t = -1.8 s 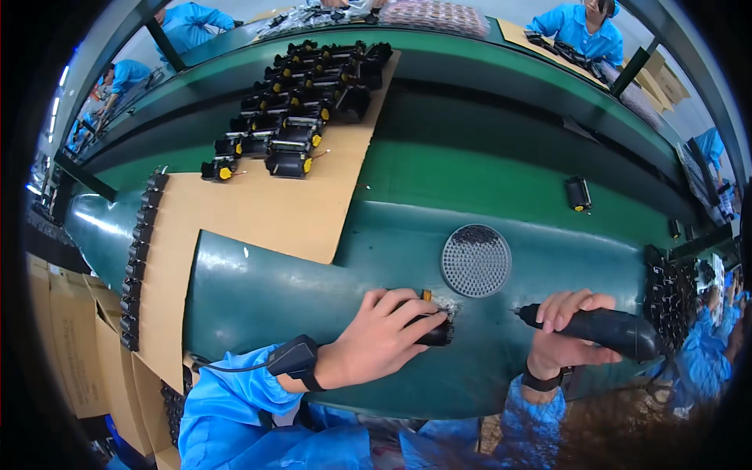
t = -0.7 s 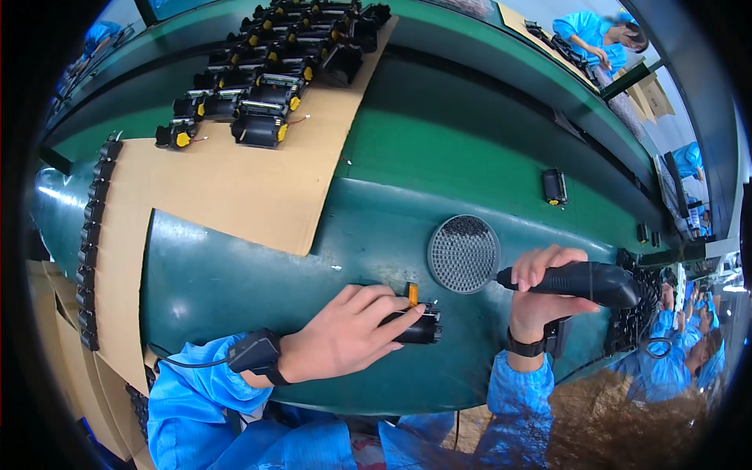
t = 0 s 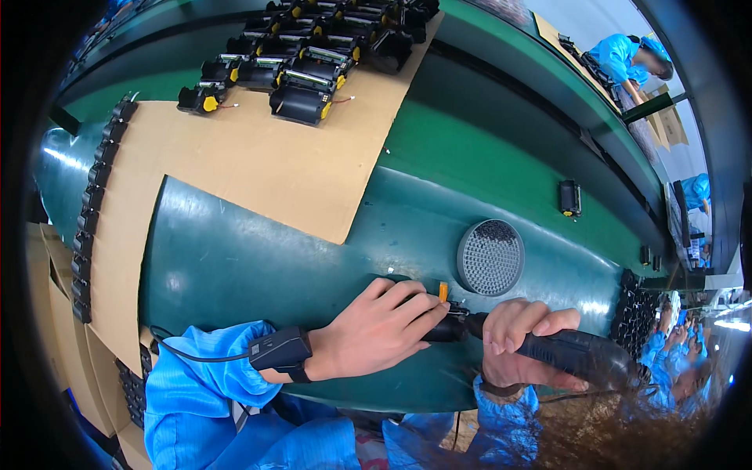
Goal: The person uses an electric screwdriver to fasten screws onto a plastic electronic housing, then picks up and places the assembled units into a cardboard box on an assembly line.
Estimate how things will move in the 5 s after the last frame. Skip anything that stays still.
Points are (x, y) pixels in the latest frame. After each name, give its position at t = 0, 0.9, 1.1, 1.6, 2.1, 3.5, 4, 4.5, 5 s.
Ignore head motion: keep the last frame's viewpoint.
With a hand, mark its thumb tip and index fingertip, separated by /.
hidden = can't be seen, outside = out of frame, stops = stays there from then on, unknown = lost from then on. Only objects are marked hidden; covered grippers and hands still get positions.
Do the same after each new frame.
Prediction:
black electric screwdriver: (562, 351) (551, 350) (552, 349) (573, 297) (570, 295) (537, 344) (595, 325) (591, 310) hidden
black plastic housing with yellow gear: (437, 325) (436, 324) (437, 323) (439, 324) (437, 324) (430, 322) (436, 324) (340, 312) (244, 292)
left hand: (420, 345)/(443, 306) (417, 343)/(441, 305) (415, 342)/(442, 305) (415, 343)/(442, 304) (417, 342)/(440, 300) (418, 339)/(431, 292) (416, 339)/(434, 291) (330, 337)/(329, 280) (242, 309)/(268, 277)
right hand: (585, 390)/(545, 328) (566, 395)/(525, 324) (573, 398)/(534, 329) (602, 332)/(565, 269) (593, 332)/(555, 267) (556, 392)/(507, 318) (631, 356)/(605, 304) (626, 322)/(606, 290) (616, 317)/(593, 282)

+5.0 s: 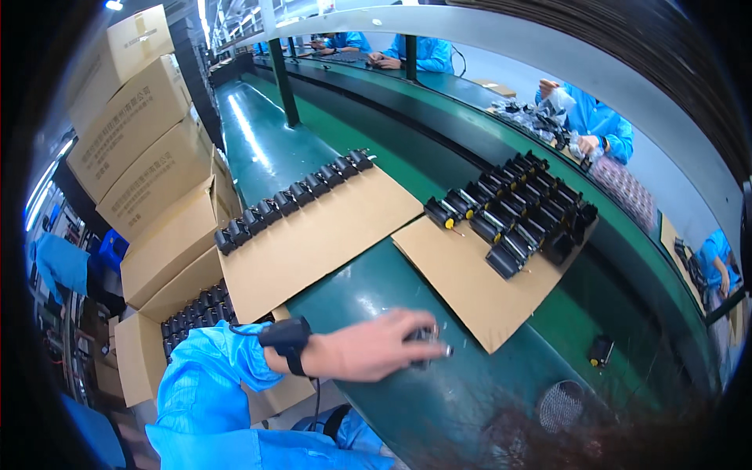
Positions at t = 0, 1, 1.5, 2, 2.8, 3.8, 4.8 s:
black electric screwdriver: hidden hidden (606, 461) (609, 461) (608, 461) (608, 436) (589, 461)
black plastic housing with yellow gear: (423, 344) (373, 172) stops
black plastic housing with yellow gear: (600, 350) (600, 350) (600, 350) (591, 333) (561, 372) (507, 436) (506, 435)
left hand: (400, 353)/(441, 345) (377, 180)/(372, 162) (572, 278)/(599, 273) (572, 322)/(603, 323) (542, 389)/(563, 354) (483, 443)/(519, 421) (488, 442)/(514, 423)
right hand: outside/(618, 443) (619, 469)/(612, 443) outside/(612, 449) outside/(613, 446) outside/(615, 445) (614, 465)/(606, 415) outside/(595, 447)

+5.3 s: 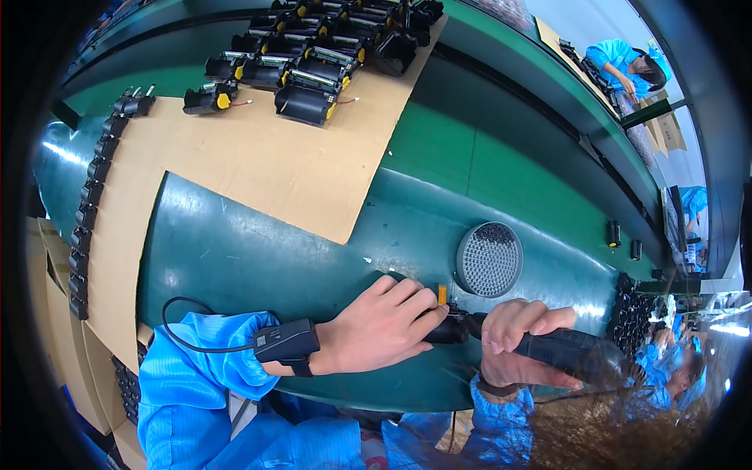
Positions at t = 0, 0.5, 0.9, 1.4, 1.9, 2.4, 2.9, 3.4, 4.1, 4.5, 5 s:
black electric screwdriver: (555, 349) (543, 360) (583, 311) (572, 305) (571, 305) (576, 341) (539, 357) (528, 350) (527, 353) (528, 352) (537, 335)
right hand: (579, 395)/(542, 324) (546, 412)/(512, 337) (616, 346)/(589, 285) (601, 342)/(566, 283) (601, 342)/(564, 284) (615, 387)/(590, 330) (565, 405)/(527, 338) (560, 402)/(519, 330) (546, 411)/(505, 332) (543, 404)/(496, 328) (569, 379)/(515, 310)

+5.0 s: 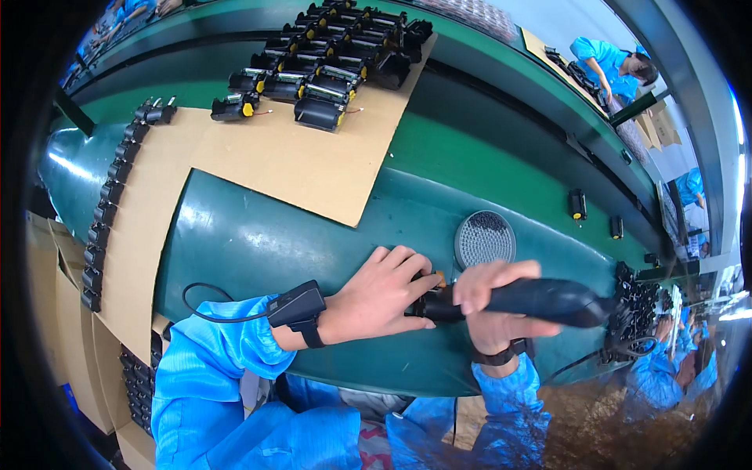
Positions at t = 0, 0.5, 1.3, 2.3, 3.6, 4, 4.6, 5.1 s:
black electric screwdriver: (531, 298) (580, 283) (584, 285) (584, 285) hidden hidden hidden hidden
black plastic housing with yellow gear: (435, 304) (440, 303) (451, 308) (471, 332) (136, 163) (154, 143) (156, 125) (161, 119)
left hand: (424, 322)/(435, 277) (419, 321)/(428, 279) (431, 320)/(440, 277) (447, 330)/(466, 301) (154, 173)/(139, 150) (165, 145)/(150, 132) (170, 120)/(155, 98) (171, 121)/(168, 100)
right hand: (568, 341)/(508, 277) (616, 297)/(584, 262) (619, 298)/(586, 267) (616, 296)/(584, 268) (603, 287)/(571, 258) (600, 281)/(567, 253) (597, 279)/(565, 252) (596, 287)/(567, 260)

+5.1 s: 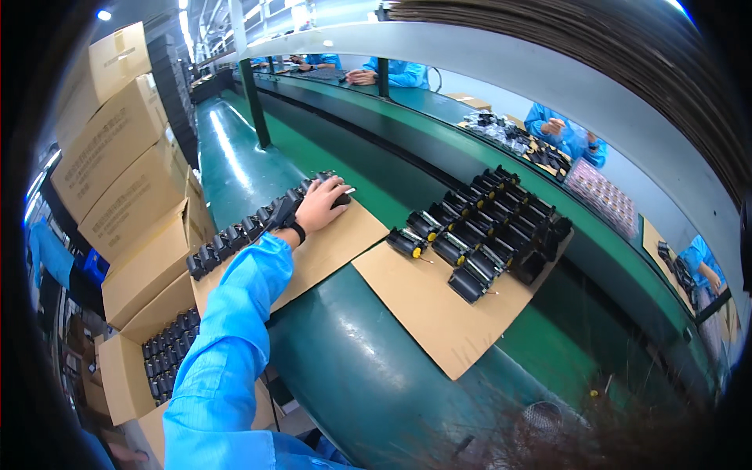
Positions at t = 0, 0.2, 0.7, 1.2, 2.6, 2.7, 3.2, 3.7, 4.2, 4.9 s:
black electric screwdriver: hidden outside (598, 466) (600, 465) (593, 452) (593, 452) (592, 453) outside outside outside
black plastic housing with yellow gear: (599, 385) (599, 385) (600, 380) (549, 389) (483, 456) stops
left hand: (344, 205)/(348, 186) (377, 210)/(382, 182) (582, 379)/(609, 371) (530, 402)/(560, 371) (458, 466)/(487, 447) stops
right hand: outside/(597, 450) outside/(598, 452) outside/(592, 445) outside/(594, 444) outside/(589, 435) outside/(588, 435) outside/(586, 436) outside/(592, 467) outside/(556, 468) outside/(543, 462)

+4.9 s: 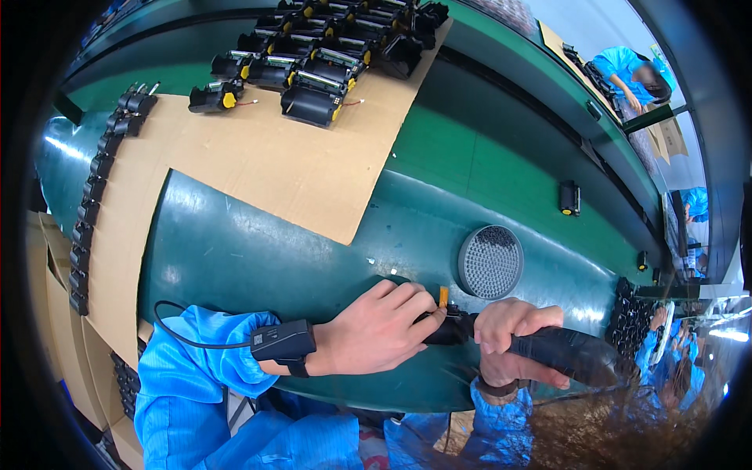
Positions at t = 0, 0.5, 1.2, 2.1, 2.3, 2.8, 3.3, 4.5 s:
black electric screwdriver: (546, 347) (557, 355) (577, 289) (555, 348) (543, 349) (537, 355) (531, 358) hidden
black plastic housing with yellow gear: (441, 328) (442, 327) (443, 326) (438, 328) (438, 329) (438, 329) (430, 327) (214, 232)
left hand: (420, 344)/(441, 312) (417, 344)/(441, 309) (416, 343)/(439, 311) (420, 343)/(437, 300) (421, 343)/(438, 299) (421, 346)/(440, 301) (418, 343)/(439, 301) (215, 281)/(231, 245)
right hand: (567, 395)/(527, 325) (580, 399)/(549, 330) (612, 320)/(573, 263) (597, 384)/(552, 327) (581, 392)/(536, 330) (562, 405)/(517, 330) (539, 408)/(494, 329) (616, 321)/(590, 288)

